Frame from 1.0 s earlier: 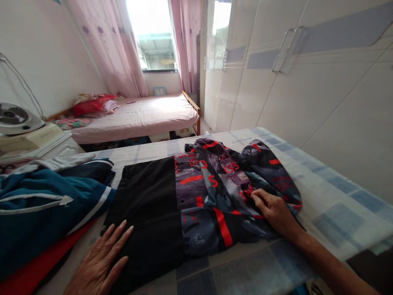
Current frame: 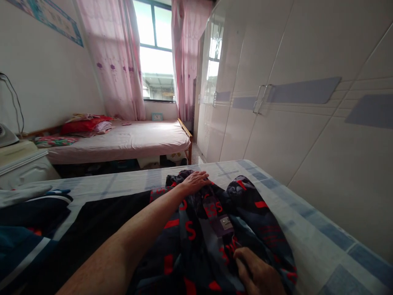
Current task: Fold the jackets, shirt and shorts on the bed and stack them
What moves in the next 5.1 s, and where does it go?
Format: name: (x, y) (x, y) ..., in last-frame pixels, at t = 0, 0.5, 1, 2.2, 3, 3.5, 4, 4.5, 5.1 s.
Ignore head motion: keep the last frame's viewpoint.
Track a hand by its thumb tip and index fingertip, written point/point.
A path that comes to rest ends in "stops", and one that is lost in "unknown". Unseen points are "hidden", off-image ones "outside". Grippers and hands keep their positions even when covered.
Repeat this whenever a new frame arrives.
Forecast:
black jacket with red and grey print: (187, 238) (172, 270) (164, 273) (153, 283) (167, 251) (163, 251) (157, 294) (158, 288) (177, 262)
left hand: (205, 186)/(210, 183) (153, 194)/(155, 191) outside/(79, 269) outside (111, 206)/(120, 193) (100, 194)/(105, 193) (45, 284)/(76, 268) (117, 222)/(127, 220) (172, 191)/(169, 188)
right hand: (238, 261)/(233, 263) (238, 261)/(234, 266) (234, 269)/(230, 260) outside/(188, 269) (205, 181)/(210, 178) (206, 171)/(205, 170) (227, 222)/(222, 215) (211, 225)/(207, 220) (196, 254)/(188, 246)

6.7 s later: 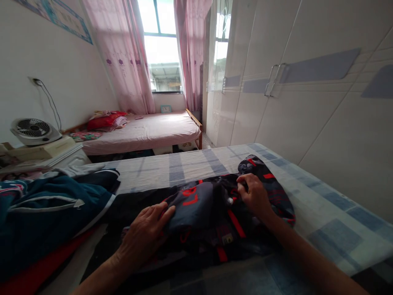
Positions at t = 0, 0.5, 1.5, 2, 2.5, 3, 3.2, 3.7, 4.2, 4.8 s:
black jacket with red and grey print: (200, 221) (194, 223) (202, 214) (198, 219) (196, 220) (200, 224) (201, 224) (191, 222) (120, 267) (137, 248)
left hand: (170, 227)/(176, 209) (124, 235)/(147, 224) (180, 227)/(188, 209) (181, 228)/(187, 209) (182, 228)/(188, 209) (193, 226)/(198, 205) (203, 237)/(204, 215) (193, 210)/(202, 196) outside (94, 268)/(97, 234)
right hand: (240, 185)/(237, 184) (221, 207)/(217, 196) unknown

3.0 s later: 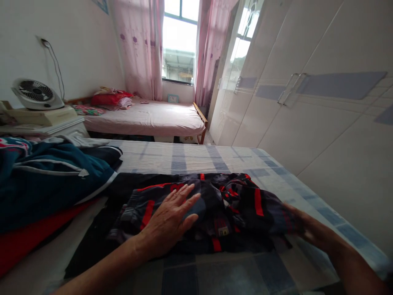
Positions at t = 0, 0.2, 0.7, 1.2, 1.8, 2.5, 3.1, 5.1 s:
black jacket with red and grey print: (196, 215) (198, 215) (192, 209) (129, 235) (142, 222) (183, 225) (185, 218) (267, 176)
left hand: (194, 214)/(200, 195) (201, 226)/(203, 206) (199, 198)/(206, 187) (45, 278)/(58, 256) (95, 236)/(98, 205) (164, 209)/(166, 187) (159, 199)/(160, 186) (151, 197)/(152, 187)
right hand: (284, 214)/(278, 207) (282, 215)/(276, 212) (251, 182)/(247, 174) (132, 179)/(134, 173) (181, 186)/(178, 189) (233, 247)/(226, 238) (210, 191)/(208, 186) (242, 178)/(249, 169)

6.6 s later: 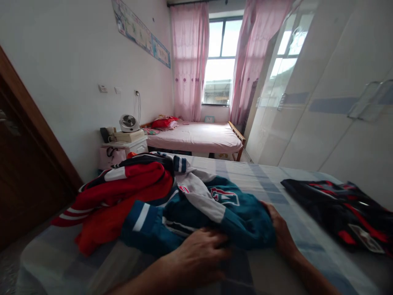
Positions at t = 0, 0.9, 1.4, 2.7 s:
teal varsity jacket with grey sleeves: (212, 211) (279, 234) (229, 190) (226, 234)
left hand: (227, 282)/(236, 258) (152, 213)/(154, 207) (180, 131)/(176, 127) (171, 211)/(174, 202)

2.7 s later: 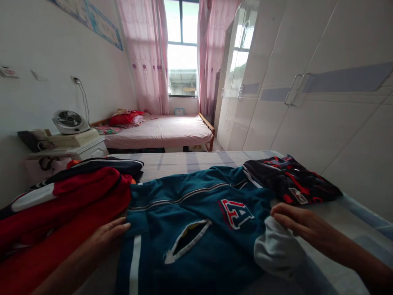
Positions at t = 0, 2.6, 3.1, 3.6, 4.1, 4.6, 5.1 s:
teal varsity jacket with grey sleeves: (200, 225) (203, 191) (202, 220) (200, 213) stops
left hand: (131, 225)/(137, 212) (148, 199)/(145, 196) unknown

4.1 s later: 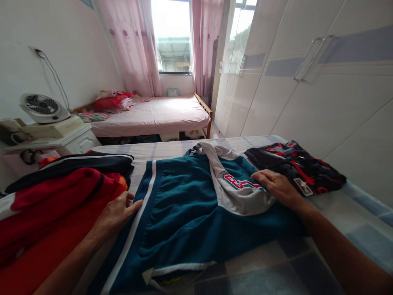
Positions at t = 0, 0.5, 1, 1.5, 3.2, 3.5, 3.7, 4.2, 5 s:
teal varsity jacket with grey sleeves: (203, 209) (202, 210) (200, 210) (198, 216) (208, 234) (210, 218) (207, 199) (212, 204) (211, 211)
left hand: (141, 199)/(134, 200) (129, 205)/(132, 195) (149, 252)/(151, 232) (157, 265)/(160, 272) outside/(115, 289) (114, 226)/(116, 210) (129, 202)/(127, 197) (127, 201)/(121, 182) (129, 228)/(127, 209)
right hand: (256, 174)/(251, 178) (254, 162)/(256, 162) (232, 178)/(234, 176) (236, 193)/(234, 194) unknown

